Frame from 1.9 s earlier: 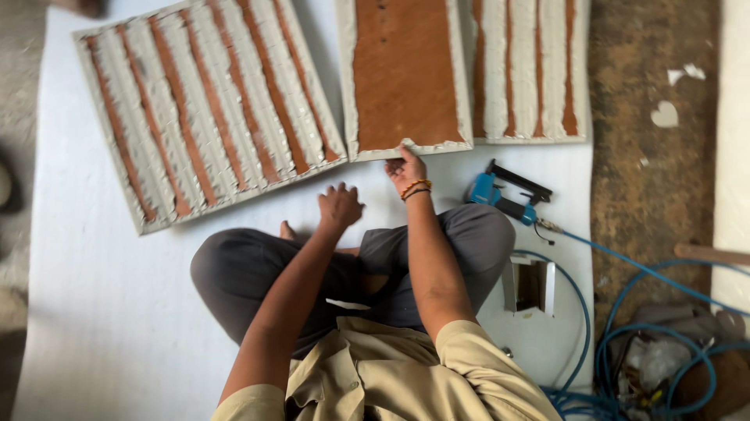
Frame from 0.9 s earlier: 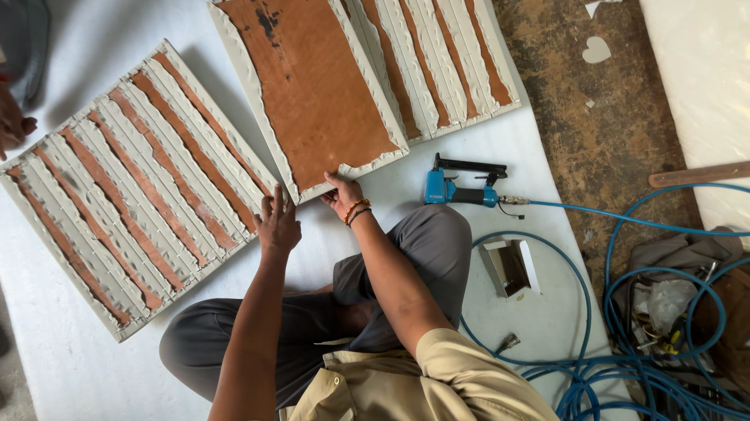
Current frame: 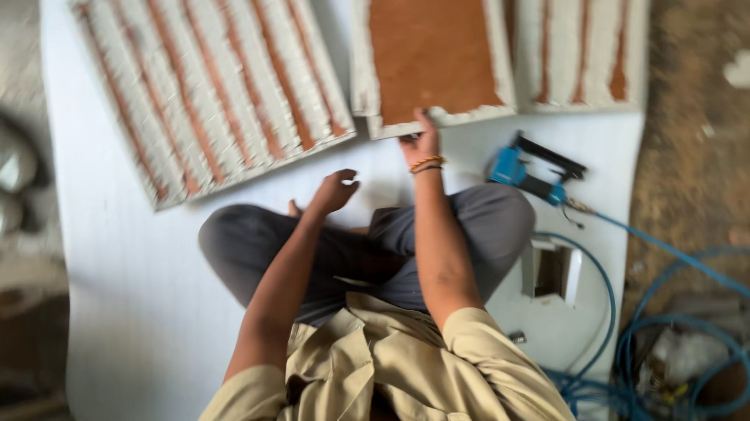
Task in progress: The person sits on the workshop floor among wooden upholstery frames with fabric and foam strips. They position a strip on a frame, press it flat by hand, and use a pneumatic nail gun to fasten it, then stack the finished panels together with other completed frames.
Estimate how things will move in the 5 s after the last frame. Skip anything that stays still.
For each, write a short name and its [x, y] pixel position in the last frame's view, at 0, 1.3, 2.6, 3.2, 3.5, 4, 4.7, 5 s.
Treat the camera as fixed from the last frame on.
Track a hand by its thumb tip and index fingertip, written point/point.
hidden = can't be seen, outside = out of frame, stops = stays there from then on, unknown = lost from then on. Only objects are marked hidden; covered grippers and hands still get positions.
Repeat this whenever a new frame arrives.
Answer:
plain brown wooden panel with grey fabric edging: [431, 53] [419, 2] [424, 8] [425, 10] [424, 10] [424, 14] [419, 8] [419, 9]
left hand: [362, 180]/[360, 168] [370, 154]/[366, 153] [382, 178]/[376, 172] [383, 186]/[379, 180] [383, 186]/[379, 180] [384, 187]/[379, 181] [384, 182]/[379, 174] [364, 166]/[347, 148]
right hand: [419, 99]/[423, 103] [408, 103]/[408, 110] [394, 115]/[393, 120] [394, 116]/[393, 120] [394, 116]/[392, 120] [394, 114]/[393, 118] [398, 110]/[395, 114] [401, 112]/[398, 118]

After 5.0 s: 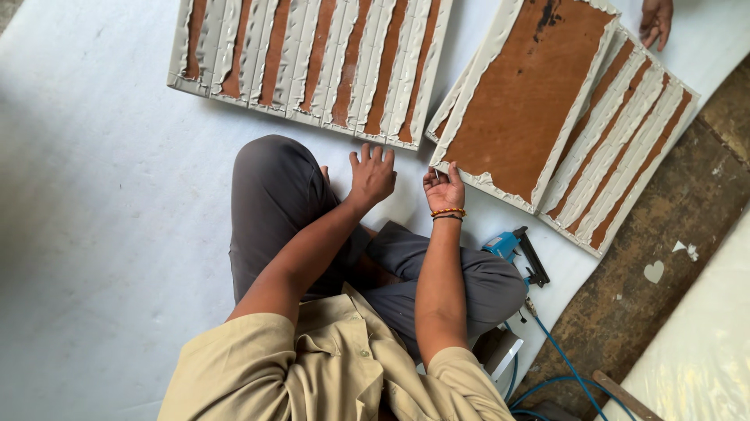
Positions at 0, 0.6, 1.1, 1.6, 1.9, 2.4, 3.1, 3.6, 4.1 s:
plain brown wooden panel with grey fabric edging: [525, 96] [528, 92] [523, 80] [522, 80] [524, 84] [531, 111] outside outside [310, 5]
left hand: [393, 176]/[390, 152] [386, 172]/[386, 133] [383, 167]/[388, 131] [379, 166]/[387, 130] [379, 159]/[387, 127] [383, 173]/[381, 131] [317, 53]/[350, 51] [271, 24]/[286, 35] [262, 35]/outside
right hand: [456, 156]/[447, 158] [457, 159]/[445, 160] [458, 159]/[447, 161] [457, 158]/[446, 161] [455, 156]/[446, 153] [471, 153]/[467, 156] [397, 167]/[403, 149] [407, 196]/[419, 188] [388, 202]/[397, 196]

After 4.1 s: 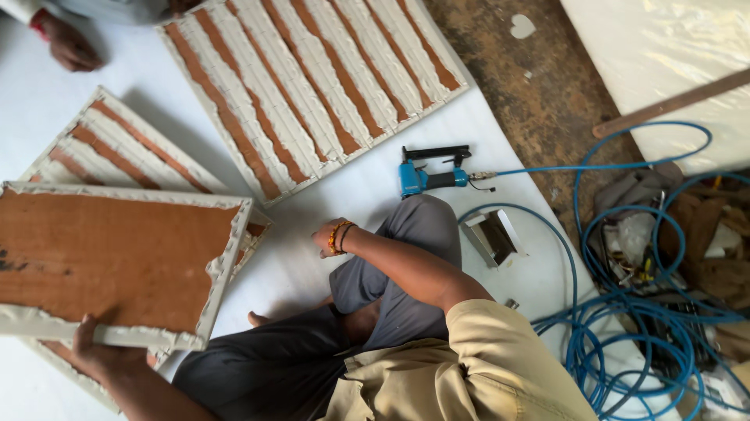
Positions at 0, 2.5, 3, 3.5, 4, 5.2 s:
plain brown wooden panel with grey fabric edging: [100, 263] hidden [106, 248] stops
right hand: [322, 258]/[324, 244] [314, 271]/[310, 261] [319, 270]/[317, 264] [322, 269]/[322, 259] [324, 269]/[324, 256] [300, 228]/[285, 187]

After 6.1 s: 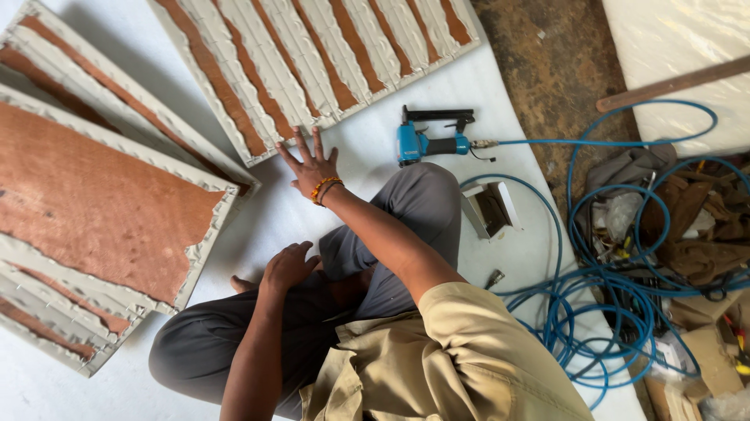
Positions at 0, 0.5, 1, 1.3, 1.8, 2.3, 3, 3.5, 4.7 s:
plain brown wooden panel with grey fabric edging: [82, 201] [82, 201] [76, 210] [96, 209] [35, 242] [34, 182] [52, 206] [71, 200] [112, 187]
left hand: [318, 257]/[310, 244] [328, 246]/[319, 238] [245, 207]/[236, 200] [109, 254]/[90, 274] unknown
right hand: [291, 183]/[273, 140] [297, 178]/[278, 135] [234, 174]/[228, 144] [192, 180]/[205, 171] [54, 140]/[93, 138] [95, 134]/[108, 110] [172, 194]/[205, 187] [222, 221]/[224, 195] [416, 88]/[424, 68]

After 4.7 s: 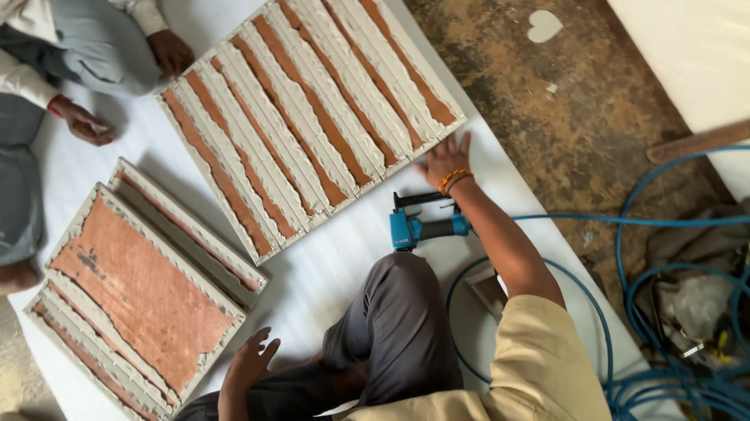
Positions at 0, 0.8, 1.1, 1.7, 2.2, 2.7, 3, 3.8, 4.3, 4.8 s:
blue and black pneumatic nail gun: [424, 222] [426, 218] [428, 222] [457, 220] [557, 230] [573, 223] [595, 199] [590, 204] stops
left hand: [278, 342]/[268, 328] [295, 340]/[286, 329] [300, 340]/[292, 326] [289, 350]/[283, 334] [280, 301]/[277, 296] [267, 313]/[266, 315] [261, 323]/[262, 323] [292, 325]/[289, 320] [298, 326]/[293, 316] [298, 330]/[292, 316]
right hand: [420, 161]/[429, 137] [430, 218]/[438, 206] [441, 236]/[439, 220] [469, 234]/[464, 223] [539, 225]/[539, 217] [556, 222]/[558, 218] [568, 209]/[591, 196] [483, 214]/[490, 189] [327, 300]/[335, 286] [343, 286]/[351, 274]

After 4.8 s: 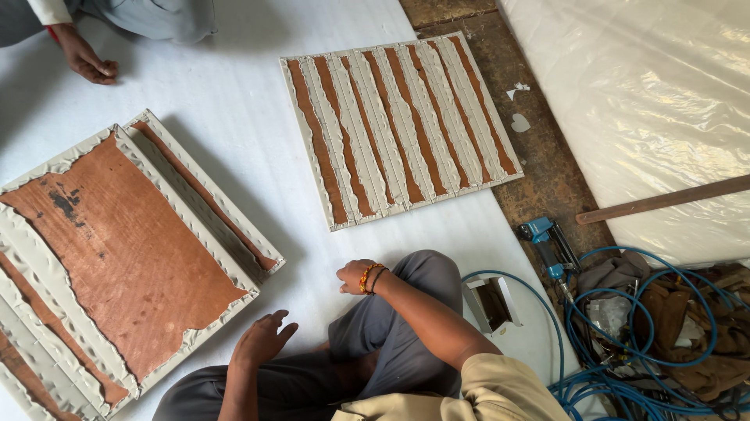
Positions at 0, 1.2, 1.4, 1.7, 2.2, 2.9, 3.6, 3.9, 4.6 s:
right hand: [340, 291]/[348, 282] [336, 291]/[343, 281] [335, 291]/[341, 281] [333, 291]/[339, 280] [330, 292]/[335, 281] [331, 292]/[338, 280] [332, 293]/[338, 281] [333, 293]/[339, 282] [344, 175]/[333, 156]

